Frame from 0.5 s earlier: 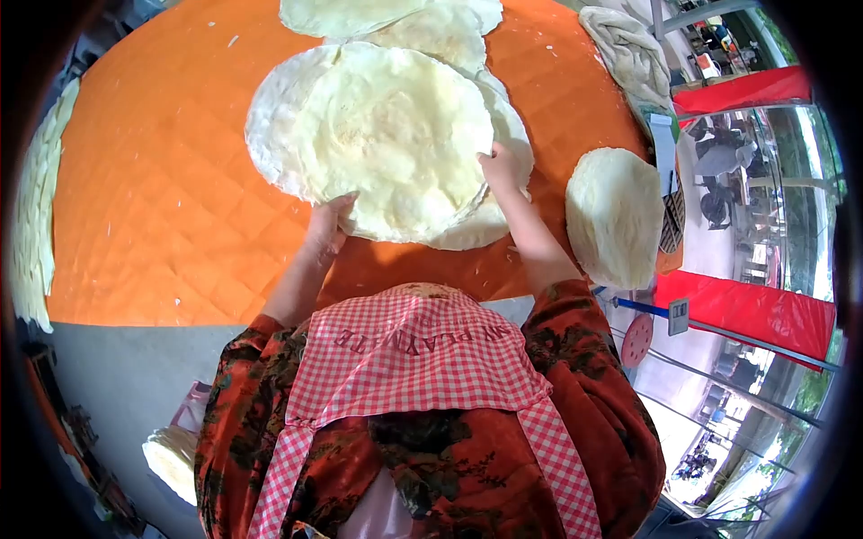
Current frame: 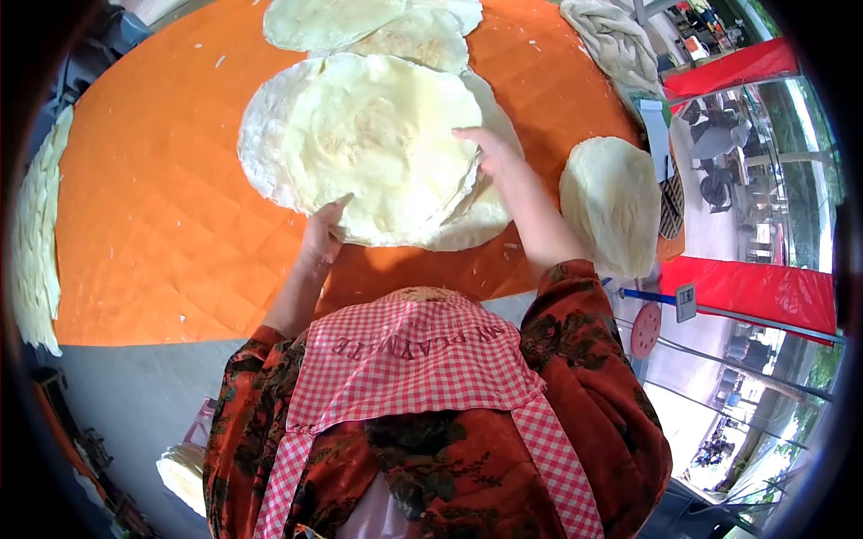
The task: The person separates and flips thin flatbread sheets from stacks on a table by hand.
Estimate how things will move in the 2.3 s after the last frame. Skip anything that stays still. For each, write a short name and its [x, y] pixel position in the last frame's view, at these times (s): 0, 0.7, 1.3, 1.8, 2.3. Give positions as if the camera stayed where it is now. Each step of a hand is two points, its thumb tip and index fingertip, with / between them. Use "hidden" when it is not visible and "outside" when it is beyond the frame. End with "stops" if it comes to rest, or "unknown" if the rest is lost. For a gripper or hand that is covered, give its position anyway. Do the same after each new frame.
round pale flatbread sheets: [382, 146] [373, 146] [387, 137] [389, 162] [401, 156]
left hand: [336, 202]/[349, 199] [344, 186]/[339, 171] [302, 189]/[311, 171] [330, 197]/[321, 184] [339, 195]/[340, 190]
right hand: [454, 131]/[452, 124] [407, 226]/[408, 174] [477, 78]/[467, 63] [463, 140]/[469, 143] [521, 167]/[477, 160]

